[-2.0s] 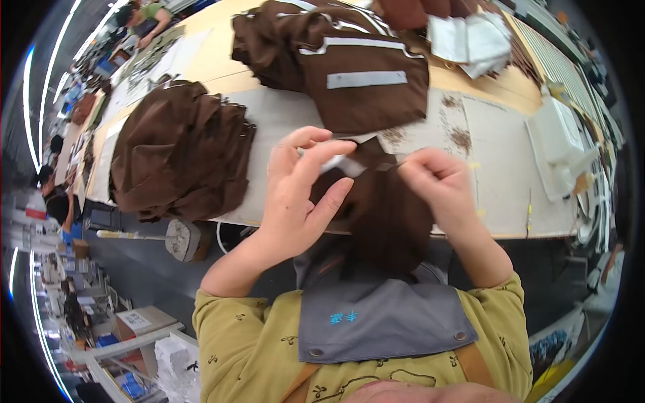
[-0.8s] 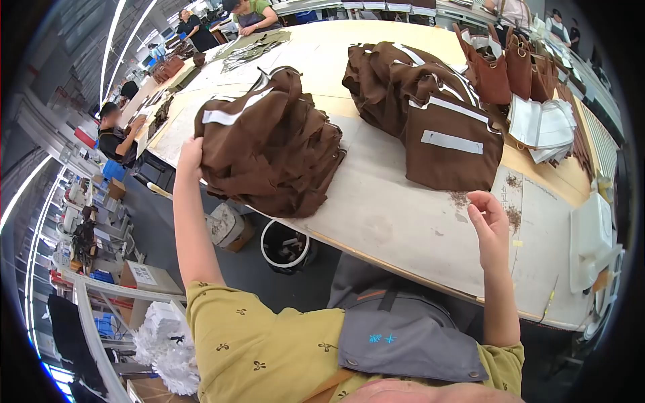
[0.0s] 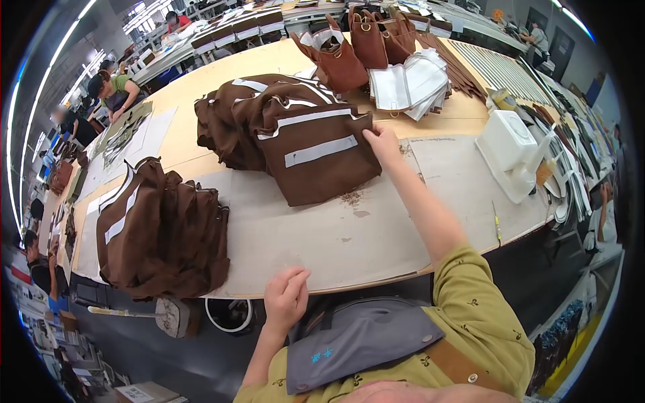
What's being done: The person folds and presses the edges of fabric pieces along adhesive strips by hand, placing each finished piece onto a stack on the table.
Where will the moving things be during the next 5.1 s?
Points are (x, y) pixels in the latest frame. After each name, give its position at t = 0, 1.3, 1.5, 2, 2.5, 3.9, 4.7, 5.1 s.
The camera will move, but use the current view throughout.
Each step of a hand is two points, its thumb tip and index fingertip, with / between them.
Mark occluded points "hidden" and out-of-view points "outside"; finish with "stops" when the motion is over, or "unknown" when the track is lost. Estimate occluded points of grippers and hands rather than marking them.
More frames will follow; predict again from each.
brown fabric piece with white strips: (322, 158) (354, 252) (355, 252) (349, 263) (349, 274) (351, 270) (352, 240) (333, 225)
left hand: (303, 283)/(306, 273) (337, 298)/(351, 293) (338, 295)/(351, 291) (330, 305)/(336, 307) (321, 304)/(325, 292) (340, 301)/(338, 299) (273, 223)/(284, 215) (337, 286)/(326, 282)
right hand: (363, 132)/(365, 130) (369, 323)/(375, 314) (371, 277)/(378, 267) (371, 283)/(361, 278) (364, 301)/(362, 290) (349, 301)/(352, 297) (397, 251)/(399, 247) (332, 291)/(322, 256)

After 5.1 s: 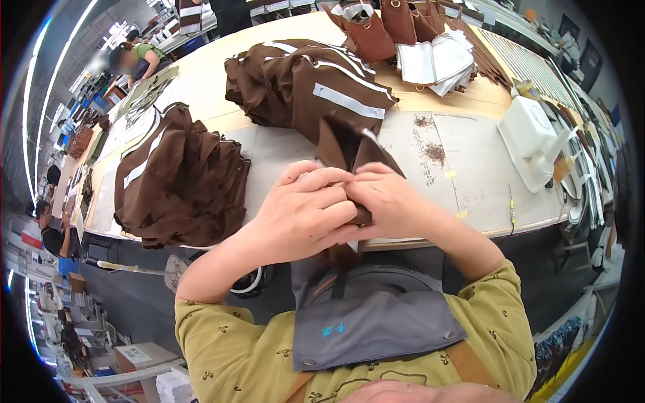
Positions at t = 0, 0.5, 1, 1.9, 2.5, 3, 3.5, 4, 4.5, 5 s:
brown fabric piece with white strips: (353, 166) (372, 211) (367, 212) (368, 212) (366, 211) (366, 210) (366, 208) (366, 199) (372, 176) (137, 157)
left hand: (351, 227)/(340, 219) (350, 249)/(358, 219) (361, 238)/(362, 230) (360, 233)/(360, 231) (358, 234)/(358, 234) (363, 237)/(360, 237) (352, 225)/(356, 230) (352, 215)/(355, 211) (332, 198)/(343, 158) (96, 186)/(91, 173)
right hand: (345, 235)/(339, 196) (404, 203)/(404, 195) (377, 246)/(379, 215) (382, 228)/(381, 222) (379, 229)/(383, 225) (375, 235)/(375, 232) (375, 229)/(374, 226) (369, 218)/(371, 220) (386, 168)/(384, 159) (376, 185)/(373, 182)

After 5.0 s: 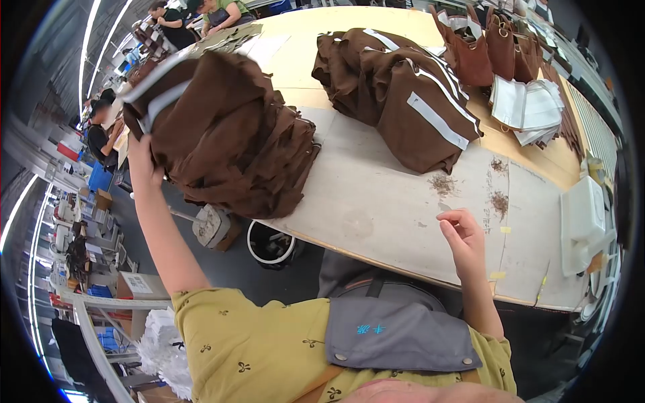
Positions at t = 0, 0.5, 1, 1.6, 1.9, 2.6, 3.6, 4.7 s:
brown fabric piece with white strips: (202, 111) (213, 118) stops
brown fabric piece with white strips: (428, 123) (428, 123) (430, 127) (415, 176) (414, 179) (408, 201) (408, 207) (424, 220)
brown fabric piece with white strips: hidden hidden hidden (470, 152) (470, 158) (459, 203) (471, 177) (471, 177)
left hand: (149, 132)/(146, 117) (157, 165)/(140, 157) (373, 241)/(388, 235) (424, 217)/(446, 205) (426, 211)/(436, 203) (405, 233)/(409, 213) (401, 242)/(403, 222) (417, 250)/(415, 239)
right hand: (443, 224)/(441, 220) (466, 170)/(468, 163) (471, 126)/(472, 131) (436, 227)/(450, 223) (444, 231)/(452, 223) (479, 216)/(480, 203) (429, 225)/(438, 211) (445, 251)/(449, 242)

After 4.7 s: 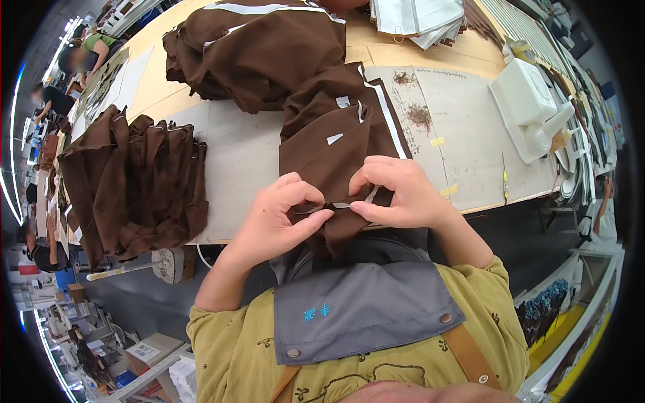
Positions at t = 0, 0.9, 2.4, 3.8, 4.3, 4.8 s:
brown fabric piece with white strips: (324, 176) (330, 179) (314, 121) (345, 173) (349, 184) (343, 190)
left hand: (326, 216)/(319, 205) (334, 219)/(333, 216) (280, 167)/(276, 166) (314, 218)/(325, 201) (325, 206)/(329, 196) (326, 210)/(331, 201)
right hand: (360, 205)/(361, 191) (350, 218)/(351, 212) (346, 169)/(339, 89) (351, 219)/(361, 195) (366, 207)/(372, 192) (371, 198)/(372, 196)

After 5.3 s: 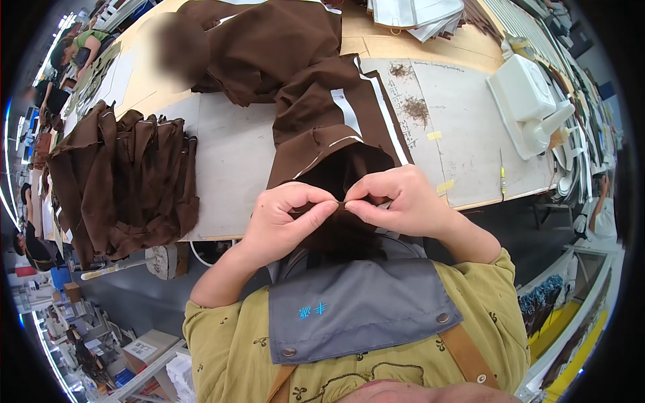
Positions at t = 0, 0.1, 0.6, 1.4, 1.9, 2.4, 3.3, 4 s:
brown fabric piece with white strips: (335, 186) (333, 187) (340, 166) (51, 151) (83, 187) stops
brown fabric piece with white strips: (333, 99) (333, 99) (333, 99) (333, 99) (333, 99) (348, 129) (371, 197) (333, 192)
left hand: (331, 208)/(331, 204) (333, 209)/(333, 205) (320, 233)/(278, 166) unknown
right hand: (352, 208)/(352, 203) (351, 208)/(352, 205) (384, 126)/(379, 123) (366, 128)/(365, 112) (392, 122)/(393, 117) (384, 118)/(394, 118) (342, 111)/(323, 113) (339, 179)/(338, 176)

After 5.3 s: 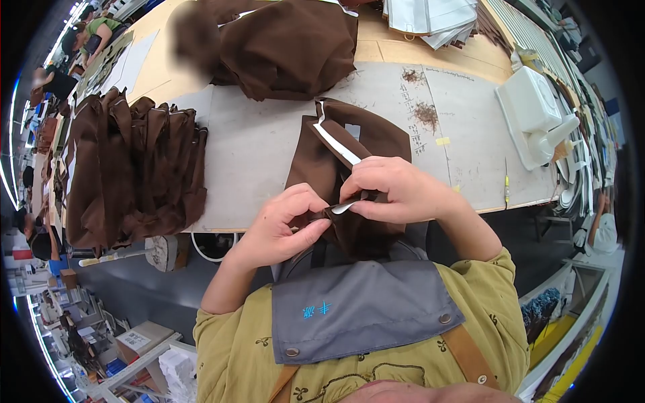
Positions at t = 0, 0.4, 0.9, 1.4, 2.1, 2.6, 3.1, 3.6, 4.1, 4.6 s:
brown fabric piece with white strips: (351, 176) (350, 174) (349, 175) (350, 175) (346, 181) (381, 113) (353, 212) (349, 204) (346, 204) (340, 190)
left hand: (325, 224)/(326, 216) (318, 217)/(322, 210) (324, 214)/(326, 215) (328, 225)/(328, 223) (323, 103)/(338, 121) (344, 169)/(360, 133) (311, 238)/(303, 212) (310, 213)/(312, 202) (315, 203)/(316, 201) (326, 202)/(329, 192)
right hand: (358, 208)/(348, 198) (356, 215)/(351, 204) (353, 212)/(355, 209) (343, 221)/(345, 217) (315, 291)/(318, 285) (326, 317)/(306, 314) (338, 250)/(306, 178) (340, 202)/(336, 180) (338, 189)/(334, 173) (351, 210)/(356, 201)

